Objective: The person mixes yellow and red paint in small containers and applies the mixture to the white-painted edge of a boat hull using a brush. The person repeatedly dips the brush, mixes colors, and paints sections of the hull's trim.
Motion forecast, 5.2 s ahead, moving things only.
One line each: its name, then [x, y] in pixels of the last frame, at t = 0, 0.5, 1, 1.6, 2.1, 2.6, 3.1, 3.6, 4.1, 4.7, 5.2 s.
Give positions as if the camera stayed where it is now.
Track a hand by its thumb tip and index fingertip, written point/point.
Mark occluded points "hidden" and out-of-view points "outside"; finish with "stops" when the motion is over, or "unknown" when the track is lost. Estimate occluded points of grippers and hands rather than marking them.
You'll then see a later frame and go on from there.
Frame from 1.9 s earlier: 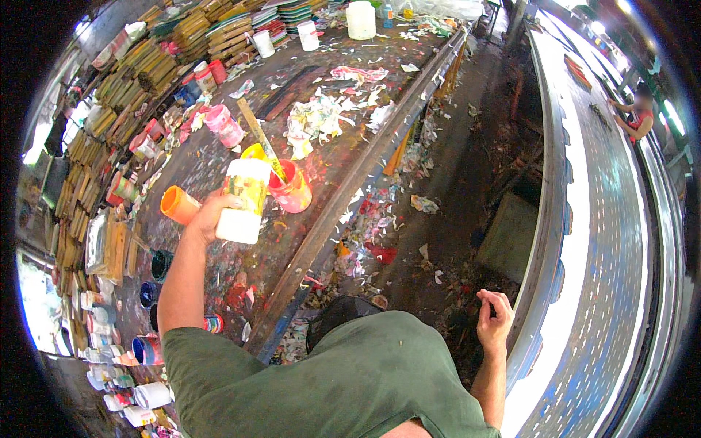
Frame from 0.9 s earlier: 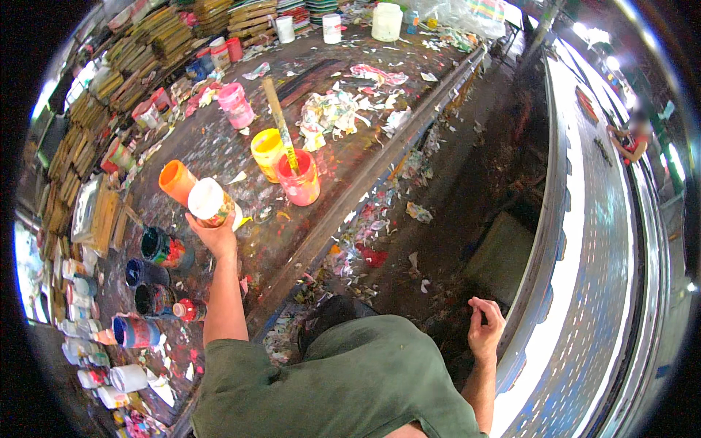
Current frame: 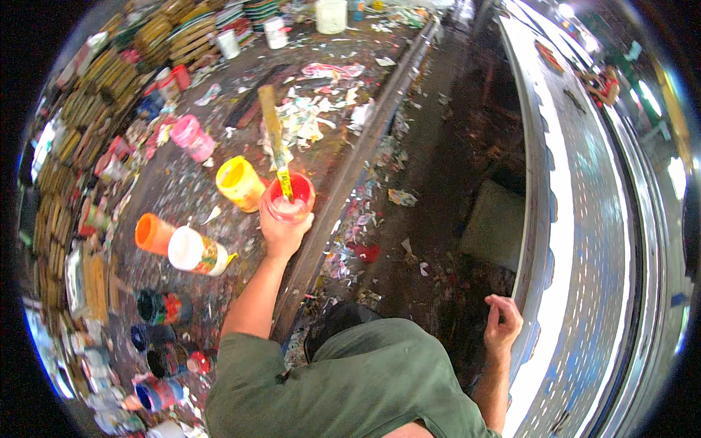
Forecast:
red paint jar: [289, 198] [485, 314] outside outside outside outside outside outside outside [480, 436] [478, 434]
wooden stirring stick with yellow paint: [276, 140] [592, 348] outside hidden hidden outside outside hidden hidden outside hidden
left hand: [311, 213]/[281, 184] [475, 323]/[499, 294] outside/[496, 437] outside outside outside outside outside outside [459, 437]/[492, 435] [454, 435]/[487, 436]
right hand: [496, 304]/[492, 298] [608, 373]/[625, 311] outside outside outside outside outside outside outside outside outside

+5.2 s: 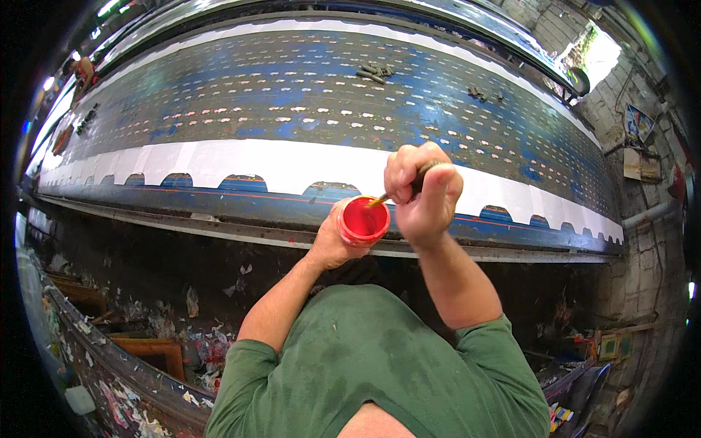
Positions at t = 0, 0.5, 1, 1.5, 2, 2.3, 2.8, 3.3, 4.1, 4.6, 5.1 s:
red paint jar: [363, 221] [365, 226] [365, 224] [367, 224] [325, 212] [313, 224] [295, 236] [314, 228] [346, 227] [376, 229] [375, 227]
wooden stirring stick with yellow paint: [399, 188] [394, 201] [377, 209] [384, 204] [394, 208] [373, 212] [348, 234] [354, 243] [383, 225] [408, 195] [420, 196]
left hand: [369, 251]/[368, 203] [369, 253]/[368, 206] [370, 253]/[366, 206] [370, 252]/[365, 204] [334, 229]/[310, 184] [326, 242]/[290, 199] [311, 249]/[270, 212] [330, 246]/[298, 204] [361, 259]/[345, 206] [378, 261]/[376, 209] [374, 258]/[370, 205]
right hand: [450, 168]/[400, 187] [431, 171]/[392, 200] [426, 185]/[380, 210] [441, 195]/[395, 198] [534, 241]/[436, 228] [514, 230]/[414, 233] [485, 220]/[394, 241] [490, 230]/[390, 255] [484, 214]/[401, 232] [479, 169]/[416, 192] [509, 184]/[435, 204]

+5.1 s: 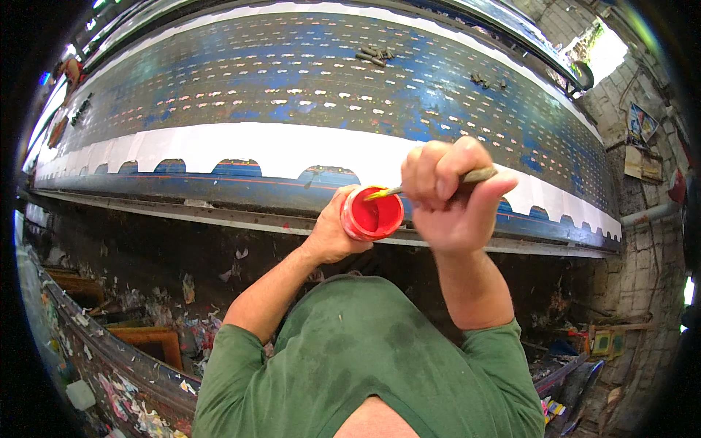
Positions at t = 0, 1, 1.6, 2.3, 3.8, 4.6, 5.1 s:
red paint jar: [371, 214] [359, 216] [354, 213] [370, 206] [358, 209] [321, 205] [293, 195]
wooden stirring stick with yellow paint: [422, 186] [412, 196] [404, 211] [479, 201] [392, 203] [295, 221] [270, 185]
left hand: [371, 245]/[367, 190] [362, 246]/[354, 193] [360, 236]/[349, 189] [373, 232]/[360, 180] [360, 237]/[350, 184] [332, 231]/[315, 176] [307, 214]/[275, 169]
right hand: [519, 178]/[436, 194] [536, 192]/[435, 216] [497, 241]/[410, 225] [613, 194]/[588, 191] [503, 204]/[404, 226] [375, 241]/[320, 239] [358, 200]/[289, 208]

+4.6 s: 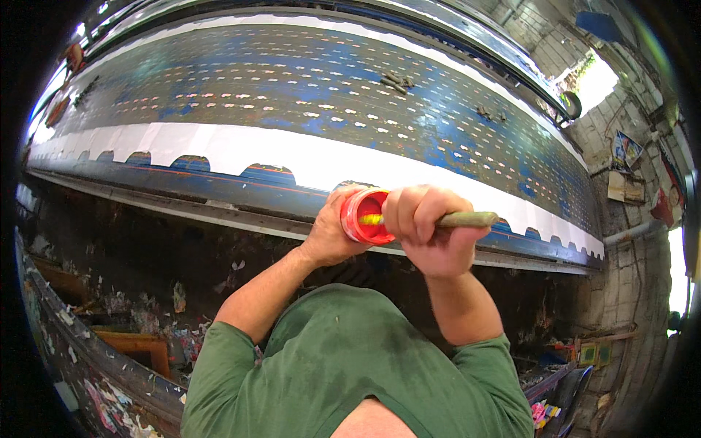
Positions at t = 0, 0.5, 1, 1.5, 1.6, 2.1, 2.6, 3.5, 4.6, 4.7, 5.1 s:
red paint jar: [368, 217] [342, 205] [312, 216] [309, 240] [310, 241] [326, 238] [329, 235] [282, 284] [199, 354] [193, 360] [216, 410]
wooden stirring stick with yellow paint: [416, 220] [395, 187] [422, 163] [425, 158] [422, 168] [441, 155] [472, 182] [334, 403] outside outside outside
left hand: [374, 242]/[366, 189] [351, 225]/[329, 179] [317, 237]/[290, 201] [328, 254]/[287, 224] [325, 258]/[285, 228] [344, 255]/[306, 220] [347, 249]/[312, 216] [307, 292]/[256, 274] [230, 346]/[177, 350] [227, 350]/[175, 355] [234, 382]/[206, 417]
right hand: [500, 231]/[423, 238] [495, 204]/[405, 210] [486, 145]/[418, 179] [456, 162]/[393, 202] [458, 153]/[401, 202] [468, 147]/[405, 192] [483, 171]/[416, 214] [400, 229]/[349, 275] [136, 361]/[179, 362] [142, 365]/[185, 373] [137, 398]/[139, 406]

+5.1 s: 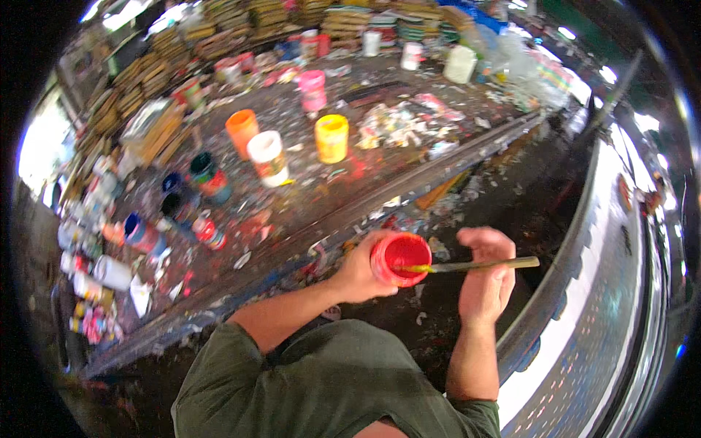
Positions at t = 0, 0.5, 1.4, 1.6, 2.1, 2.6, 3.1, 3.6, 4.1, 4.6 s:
red paint jar: [400, 260] [280, 194] [272, 202] stops
wooden stirring stick with yellow paint: [466, 266] [301, 143] [275, 153] stops
bunch of paint-stained white rags: [387, 125] [387, 125] [387, 125] [387, 125] [387, 125] [387, 125] [387, 125] [387, 125] [376, 123] [370, 112]
left hand: [398, 290]/[397, 236] [300, 216]/[273, 184] [186, 233]/[232, 206] [173, 249]/[217, 216] [153, 289]/[130, 298] [168, 284]/[143, 265] [359, 249]/[349, 201] [408, 154]/[405, 122] [388, 119]/[374, 118] [364, 95]/[362, 104]
right hand: [503, 271]/[480, 234] [441, 288]/[440, 283] [382, 297]/[382, 288] [380, 287]/[380, 277] [357, 278]/[355, 268] [327, 288]/[325, 274] [387, 280]/[388, 263] [487, 276]/[492, 265] [505, 243]/[508, 236] [492, 183]/[491, 175]

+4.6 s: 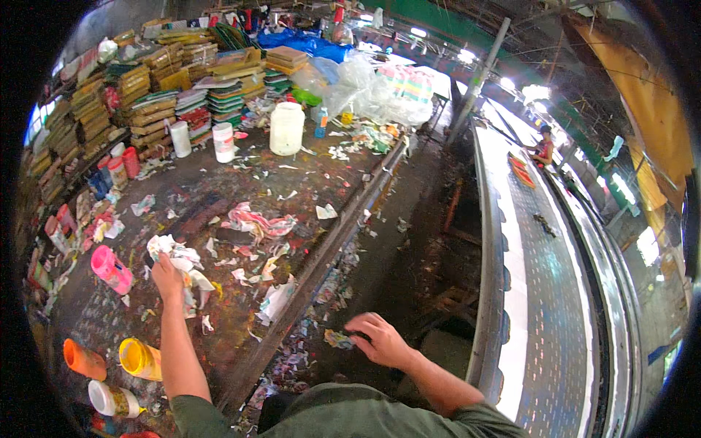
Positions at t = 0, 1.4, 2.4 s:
bunch of paint-stained white rags: [179, 266] [207, 256] [209, 256]
left hand: [161, 251]/[166, 257] [179, 313]/[206, 274] [121, 281]/[147, 233]
right hand: [352, 339]/[348, 327] [197, 244]/[198, 234] [205, 265]/[207, 237]

